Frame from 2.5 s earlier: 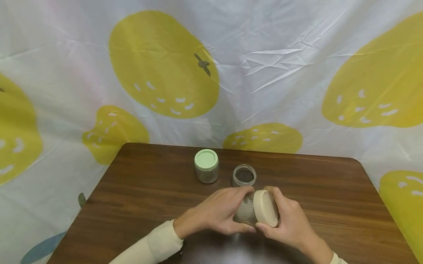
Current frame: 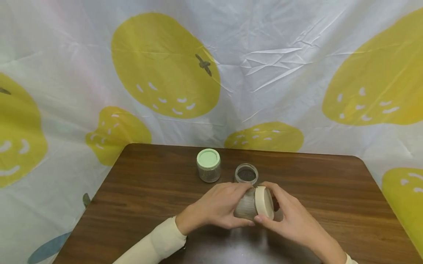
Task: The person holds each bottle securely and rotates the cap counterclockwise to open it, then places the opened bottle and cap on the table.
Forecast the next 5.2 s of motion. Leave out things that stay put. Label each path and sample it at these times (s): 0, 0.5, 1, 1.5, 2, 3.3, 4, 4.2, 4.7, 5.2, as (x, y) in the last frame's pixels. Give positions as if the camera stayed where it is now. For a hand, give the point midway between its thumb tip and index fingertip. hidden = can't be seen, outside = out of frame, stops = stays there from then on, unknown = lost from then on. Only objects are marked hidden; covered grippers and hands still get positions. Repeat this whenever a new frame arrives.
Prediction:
right hand: (258, 197) (264, 191) (266, 198) (264, 199) (262, 199) (266, 189) (264, 191) (263, 189) (261, 190) (258, 196)

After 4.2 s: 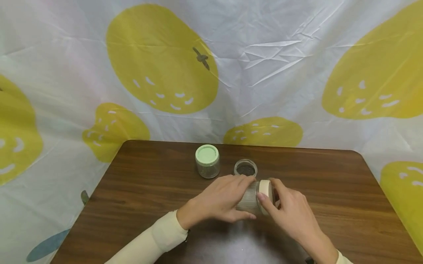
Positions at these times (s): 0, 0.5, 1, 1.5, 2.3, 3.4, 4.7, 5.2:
large beige screw lid: (266, 197) (266, 198) (265, 200) (266, 200) (266, 199) (265, 200) (271, 201) (275, 199)
right hand: (262, 185) (260, 186) (257, 192) (263, 184) (263, 193) (267, 185) (267, 195) (272, 194)

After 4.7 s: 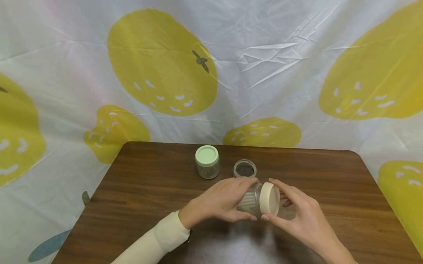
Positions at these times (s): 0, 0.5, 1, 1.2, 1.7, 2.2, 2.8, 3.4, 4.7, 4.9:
tall ribbed clear jar: (251, 199) (253, 196) (263, 190) (269, 187) (278, 178) (284, 176) (286, 172) stops
large beige screw lid: (270, 199) (274, 198) (288, 196) (296, 195) (307, 196) (303, 202) (296, 203) stops
left hand: (256, 195) (257, 192) (264, 187) (268, 185) (276, 176) (283, 173) (286, 168) stops
right hand: (266, 194) (271, 193) (286, 192) (292, 191) (303, 193) (303, 200) (297, 199) (295, 198) stops

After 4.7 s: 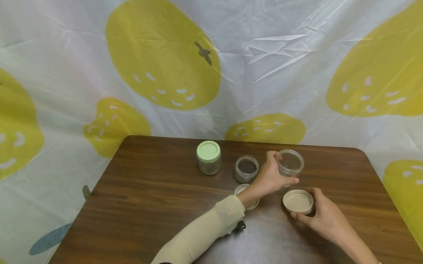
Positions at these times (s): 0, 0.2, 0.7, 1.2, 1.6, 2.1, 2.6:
left hand: (287, 164) (286, 164) (286, 164) (287, 164) (283, 154) (268, 149) (237, 149)
right hand: (296, 198) (295, 198) (295, 201) (295, 200) (293, 198) (286, 188) (272, 180)

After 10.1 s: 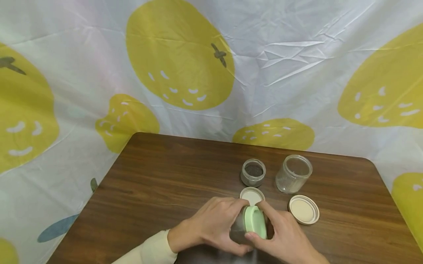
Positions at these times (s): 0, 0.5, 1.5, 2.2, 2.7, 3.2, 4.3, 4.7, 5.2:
medium clear jar: (238, 224) (239, 226) (237, 229) (235, 227) (236, 226) (232, 223) (228, 212) (221, 195) (212, 183)
light green screw lid: (255, 224) (257, 226) (254, 232) (253, 228) (254, 228) (250, 224) (257, 219) (256, 216) (245, 211)
left hand: (250, 222) (251, 224) (249, 228) (247, 225) (247, 225) (243, 221) (235, 209) (226, 191) (217, 180)
right hand: (249, 218) (249, 222) (249, 224) (251, 218) (254, 217) (245, 213) (254, 213) (254, 211) (245, 206)

